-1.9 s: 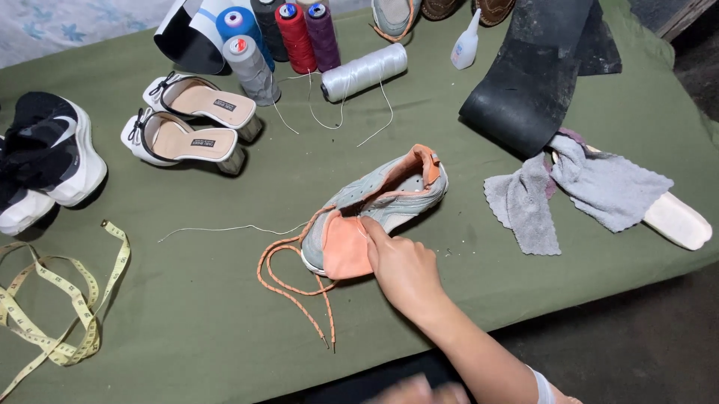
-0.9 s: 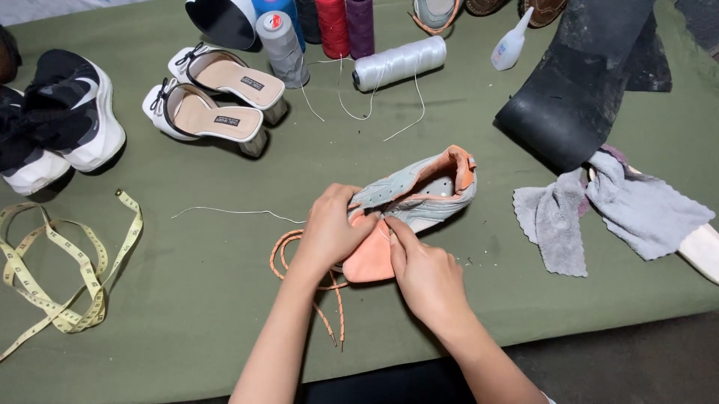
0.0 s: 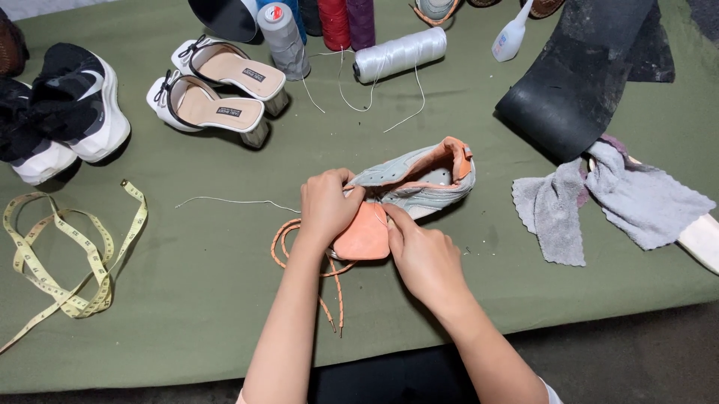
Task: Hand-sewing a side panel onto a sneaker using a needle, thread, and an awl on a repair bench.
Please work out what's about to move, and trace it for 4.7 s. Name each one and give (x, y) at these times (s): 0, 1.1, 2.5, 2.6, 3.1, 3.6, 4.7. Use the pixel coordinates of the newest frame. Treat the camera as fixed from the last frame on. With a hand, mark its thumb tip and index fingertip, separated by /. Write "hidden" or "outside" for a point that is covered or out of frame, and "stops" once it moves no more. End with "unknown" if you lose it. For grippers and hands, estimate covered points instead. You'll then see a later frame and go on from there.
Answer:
grey and orange sneaker: (395, 193) (400, 195) (407, 189) (407, 181) (408, 200) (414, 204) (426, 196)
left hand: (357, 192)/(357, 194) (356, 196)/(356, 193) (357, 199)/(357, 195) (358, 199)/(357, 194) (360, 218)/(358, 202) (366, 217)/(362, 183) (391, 213)/(355, 188)
right hand: (394, 229)/(385, 213) (385, 231)/(377, 210) (386, 222)/(378, 204) (380, 209)/(378, 196) (402, 238)/(397, 227) (423, 251)/(424, 255) (418, 253)/(425, 262)

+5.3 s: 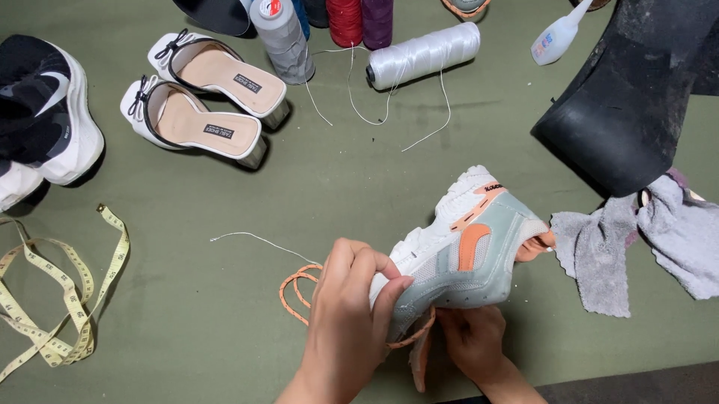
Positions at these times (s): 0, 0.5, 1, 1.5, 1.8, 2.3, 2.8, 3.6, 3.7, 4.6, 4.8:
grey and orange sneaker: (455, 258) (446, 249) (442, 249) (434, 251) (432, 252) (430, 253) (438, 252) (461, 289) (461, 286) (461, 294) (458, 296)
length of white thread: (275, 245) (275, 245) (275, 245) (282, 244) (285, 245) (282, 245) (303, 254) (315, 260) stops
left hand: (399, 275)/(390, 280) (387, 276)/(383, 281) (377, 278)/(376, 283) (398, 216)/(396, 228) (367, 245)/(363, 259) (348, 263)/(355, 275) (404, 305)/(397, 313) (405, 300)/(409, 315) (403, 297)/(408, 312) (395, 288)/(404, 304) (396, 287)/(406, 304)
right hand: (442, 309)/(441, 314) (435, 303)/(430, 305) (430, 303)/(430, 302) (427, 304)/(426, 302) (427, 304)/(423, 302) (426, 305)/(420, 303) (425, 309)/(436, 327) (456, 332)/(456, 321) (457, 330)/(457, 324) (461, 336)/(458, 343) (457, 341)/(478, 361)

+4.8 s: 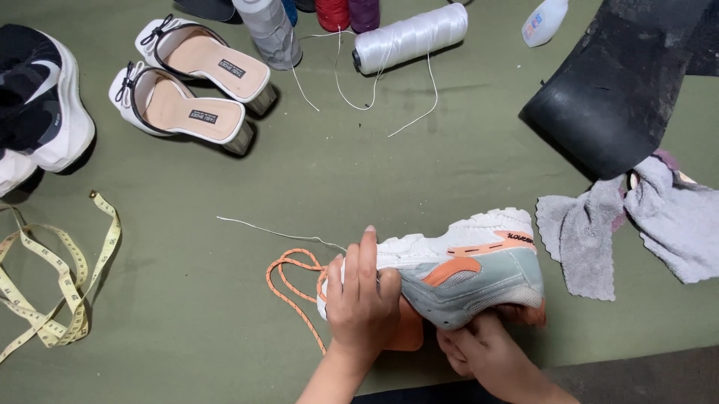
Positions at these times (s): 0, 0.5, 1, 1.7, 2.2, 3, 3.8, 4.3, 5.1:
grey and orange sneaker: (438, 277) (434, 279) (420, 245) (400, 239) (406, 232) (403, 233) (388, 220) stops
wooden-handled awl: hidden hidden (439, 269) hidden hidden (412, 256) (480, 262) (531, 255) (531, 255)
length of white thread: (292, 236) (288, 238) (279, 238) (262, 242) (276, 240) (273, 242) (432, 316) (432, 316) (314, 217)
left hand: (371, 267)/(381, 283) (362, 273)/(375, 287) (357, 241)/(361, 250) (368, 235)/(343, 223) (357, 235)/(355, 224) (354, 230)/(352, 222) (328, 218)/(341, 220) (326, 221)/(335, 217) (297, 218)/(293, 226)
right hand: (439, 323)/(460, 343) (438, 324)/(445, 323) (420, 275)/(422, 280) (402, 261)/(390, 242) (404, 255)/(389, 241) (427, 276)/(395, 248) (476, 274)/(480, 238) (436, 276)/(430, 257) (441, 266)/(444, 269)

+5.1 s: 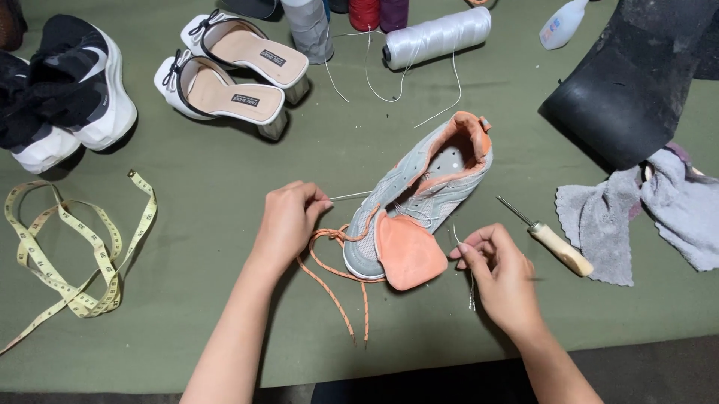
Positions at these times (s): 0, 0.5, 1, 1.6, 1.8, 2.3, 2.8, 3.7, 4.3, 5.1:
length of white thread: (346, 196) (358, 197) (333, 199) (318, 199) (315, 200) (349, 196) (377, 198) (350, 170) (422, 236) (380, 185)
left hand: (325, 201)/(321, 209) (352, 199)/(342, 200) (407, 196)/(396, 224) (408, 193)/(394, 210) (404, 211)/(394, 218) (371, 203)/(371, 193) (356, 196)/(355, 202) (258, 149)/(266, 159) (362, 194)/(351, 178) (340, 177)/(341, 194)
right hand: (466, 246)/(468, 250) (472, 248)/(463, 254) (467, 233)/(465, 216) (432, 220)/(424, 206) (420, 223)/(415, 209) (431, 254)/(434, 266) (454, 270)/(443, 285) (440, 257)/(433, 269) (400, 269)/(392, 278) (402, 260)/(388, 270)

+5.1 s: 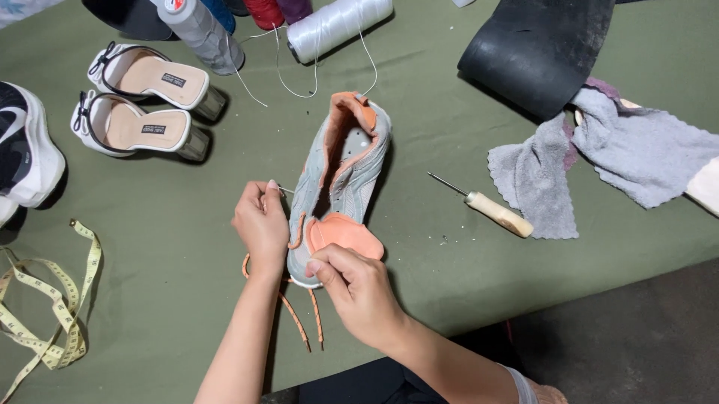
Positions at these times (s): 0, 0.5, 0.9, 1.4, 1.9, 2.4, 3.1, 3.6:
grey and orange sneaker: (339, 191) (339, 191) (335, 197) (365, 201) stops
length of white thread: (286, 191) (287, 234) (194, 301) (208, 262) (204, 254) (201, 258) (225, 234) (292, 181)
left hand: (269, 185)/(275, 202) (272, 216)/(274, 232) (318, 217)/(287, 198) (319, 198)/(344, 186) (324, 197)/(343, 186) (317, 193)/(321, 200) (317, 179)/(315, 189) (313, 207)/(294, 186)
right hand: (318, 263)/(310, 274) (341, 258)/(334, 271) (345, 276)/(332, 284) (332, 302)/(319, 307) (355, 293)/(338, 302) (340, 310)/(326, 316) (353, 304)/(345, 322) (453, 252)/(441, 271)

